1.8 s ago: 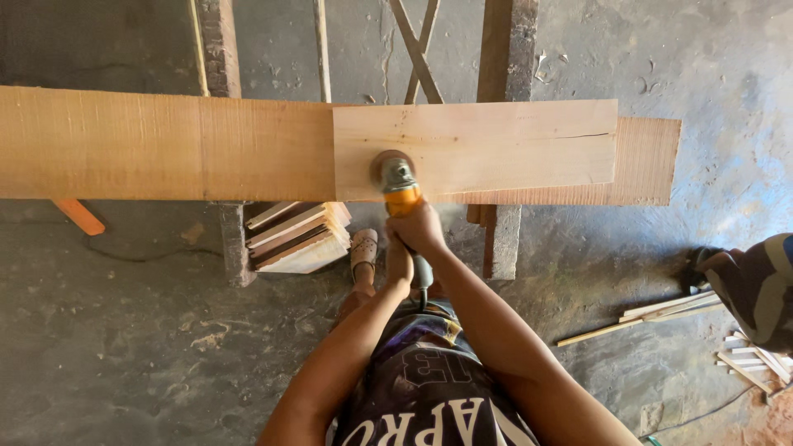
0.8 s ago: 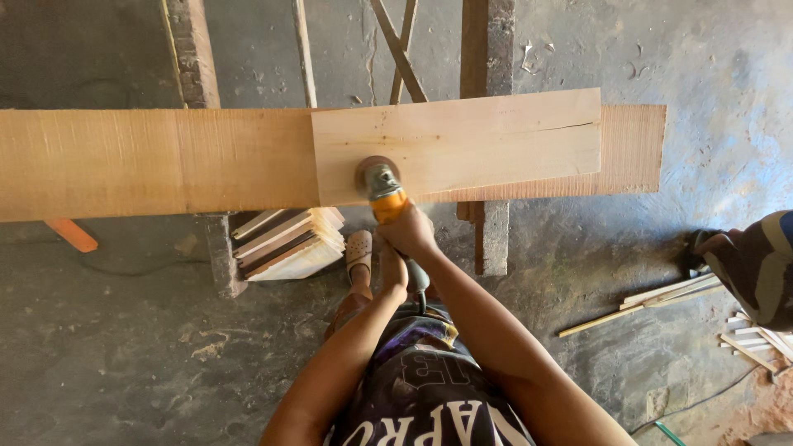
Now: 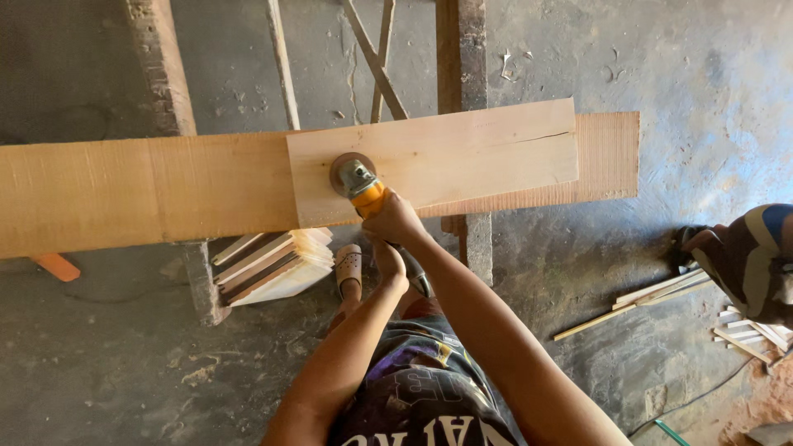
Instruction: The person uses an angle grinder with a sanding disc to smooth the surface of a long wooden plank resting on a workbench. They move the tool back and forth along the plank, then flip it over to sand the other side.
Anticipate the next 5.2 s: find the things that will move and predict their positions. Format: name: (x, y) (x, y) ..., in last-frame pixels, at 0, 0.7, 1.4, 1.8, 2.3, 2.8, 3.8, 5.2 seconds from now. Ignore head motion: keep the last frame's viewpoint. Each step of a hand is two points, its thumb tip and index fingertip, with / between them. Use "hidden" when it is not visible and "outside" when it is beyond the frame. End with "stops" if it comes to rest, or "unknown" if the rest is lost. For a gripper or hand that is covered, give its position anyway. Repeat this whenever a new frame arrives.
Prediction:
orange angle grinder with sanding disc: (370, 202) (433, 186) (392, 187) (426, 177) (383, 185) (537, 170) (458, 173) (523, 176)
left hand: (368, 231)/(394, 232) (408, 205)/(434, 226) (384, 212)/(410, 219) (408, 200)/(431, 218) (380, 215)/(402, 215) (513, 186)/(531, 214) (445, 202)/(468, 207) (498, 190)/(511, 221)
right hand: (367, 223)/(381, 202) (417, 200)/(432, 197) (386, 206)/(402, 191) (417, 195)/(428, 188) (388, 209)/(397, 191) (518, 181)/(528, 178) (459, 190)/(471, 172) (509, 185)/(515, 185)

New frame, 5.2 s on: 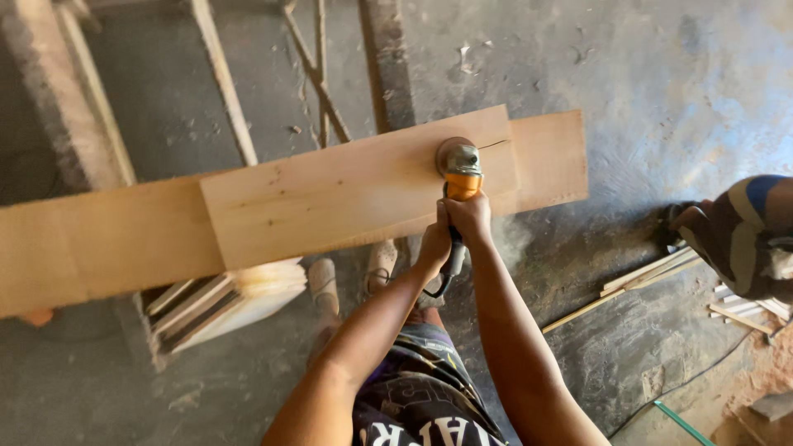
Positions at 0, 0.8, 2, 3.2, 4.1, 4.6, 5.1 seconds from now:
orange angle grinder with sanding disc: (462, 188) (298, 263) (286, 282) (378, 250) (403, 238) (565, 282) (546, 256)
left hand: (438, 206)/(460, 233) (290, 293)/(323, 290) (301, 302)/(323, 293) (367, 275)/(394, 286) (397, 270)/(400, 282) (382, 165)/(368, 120) (383, 177)/(363, 141)
right hand: (445, 201)/(454, 198) (282, 291)/(303, 267) (280, 311)/(298, 282) (358, 271)/(375, 256) (385, 257)/(398, 247) (542, 283)/(552, 273) (529, 262)/(537, 252)

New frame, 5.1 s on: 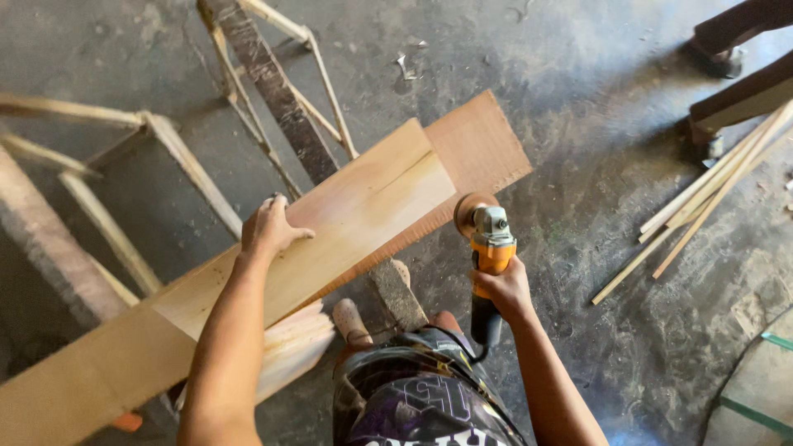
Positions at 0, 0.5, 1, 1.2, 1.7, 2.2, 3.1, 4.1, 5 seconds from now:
orange angle grinder with sanding disc: (493, 260) (524, 265) (502, 269) (487, 272) (425, 275) (319, 280) (451, 191) (242, 281) (325, 255)
short pale wooden plank: (310, 235) (305, 255) (329, 235) (341, 222) (322, 232) (343, 225) (337, 235) stops
left hand: (311, 234)/(283, 209) (315, 270)/(317, 270) (356, 272)/(363, 262) (367, 253)/(370, 248) (257, 302)/(225, 297) (249, 312)/(238, 307) (437, 214)/(472, 230) (252, 313)/(285, 294) (325, 282)/(354, 269)
right hand: (474, 273)/(484, 258) (502, 277)/(506, 261) (483, 289)/(484, 272) (471, 291)/(475, 267) (409, 294)/(414, 275) (312, 298)/(326, 276) (435, 207)/(447, 198) (232, 308)/(247, 279) (311, 283)/(324, 258)

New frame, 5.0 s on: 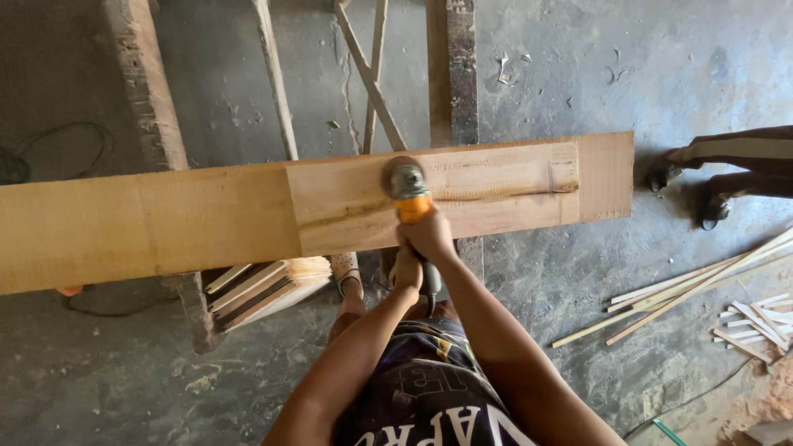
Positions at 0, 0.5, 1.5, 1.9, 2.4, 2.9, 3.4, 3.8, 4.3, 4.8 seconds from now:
orange angle grinder with sanding disc: (414, 211) (348, 208) (538, 193) (581, 193) (542, 189) (464, 192) (406, 202) (421, 212) (452, 203) (503, 208)
left hand: (400, 235)/(423, 234) (346, 239)/(372, 236) (516, 214)/(530, 234) (561, 207)/(574, 241) (521, 208)/(541, 236) (446, 215)/(472, 226) (387, 231)/(415, 231) (407, 242)/(430, 240) (432, 230)/(452, 232) (477, 229)/(491, 236)
right hand: (402, 232)/(418, 214) (353, 233)/(368, 211) (533, 207)/(543, 196) (565, 203)/(575, 200) (530, 201)/(539, 193) (451, 209)/(467, 197) (394, 225)/(413, 205) (417, 232)/(432, 211) (448, 220)/(459, 217) (493, 221)/(505, 216)

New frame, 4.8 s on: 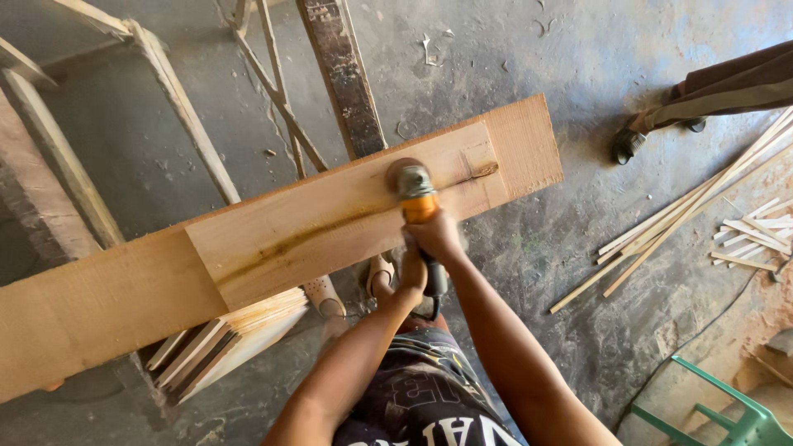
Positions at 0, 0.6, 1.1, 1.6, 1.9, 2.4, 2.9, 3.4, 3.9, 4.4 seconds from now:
orange angle grinder with sanding disc: (421, 209) (426, 201) (489, 200) (464, 201) (419, 217) (493, 212) (458, 214) (386, 229) (288, 271) (375, 230)
left hand: (403, 237)/(425, 236) (418, 231)/(436, 225) (472, 224)/(494, 240) (445, 224)/(468, 230) (411, 249)/(431, 245) (477, 234)/(504, 250) (440, 237)/(463, 244) (371, 260)/(403, 259) (300, 296)/(336, 282) (372, 258)/(403, 263)
right hand: (407, 231)/(421, 220) (427, 221)/(433, 208) (478, 215)/(489, 207) (453, 216)/(464, 208) (420, 234)/(434, 212) (486, 224)/(497, 211) (448, 229)/(462, 215) (374, 254)/(391, 234) (282, 302)/(297, 274) (363, 258)/(376, 241)

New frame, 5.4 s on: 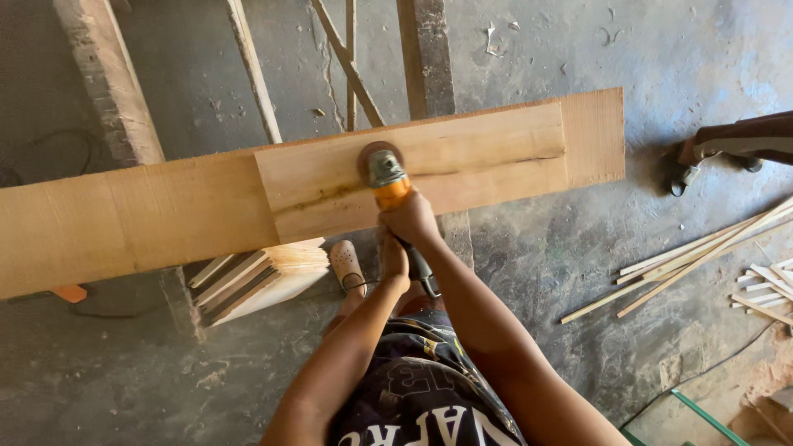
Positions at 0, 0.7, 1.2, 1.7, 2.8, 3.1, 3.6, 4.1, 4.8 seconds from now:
orange angle grinder with sanding disc: (394, 196) (473, 187) (460, 194) (548, 205) (357, 228) (405, 238) (521, 227) (561, 203) (546, 167)
left hand: (382, 226)/(401, 225) (459, 217)/(464, 218) (461, 227)/(469, 231) (523, 222)/(533, 250) (352, 257)/(386, 265) (403, 266)/(431, 275) (502, 249)/(519, 270) (535, 223)/(545, 249) (530, 184)/(545, 203)
right hand: (382, 218)/(400, 204) (455, 201)/(467, 201) (464, 211)/(474, 195) (532, 213)/(538, 209) (351, 248)/(368, 229) (399, 254)/(418, 234) (517, 238)/(529, 224) (553, 214)/(557, 209) (539, 179)/(548, 172)

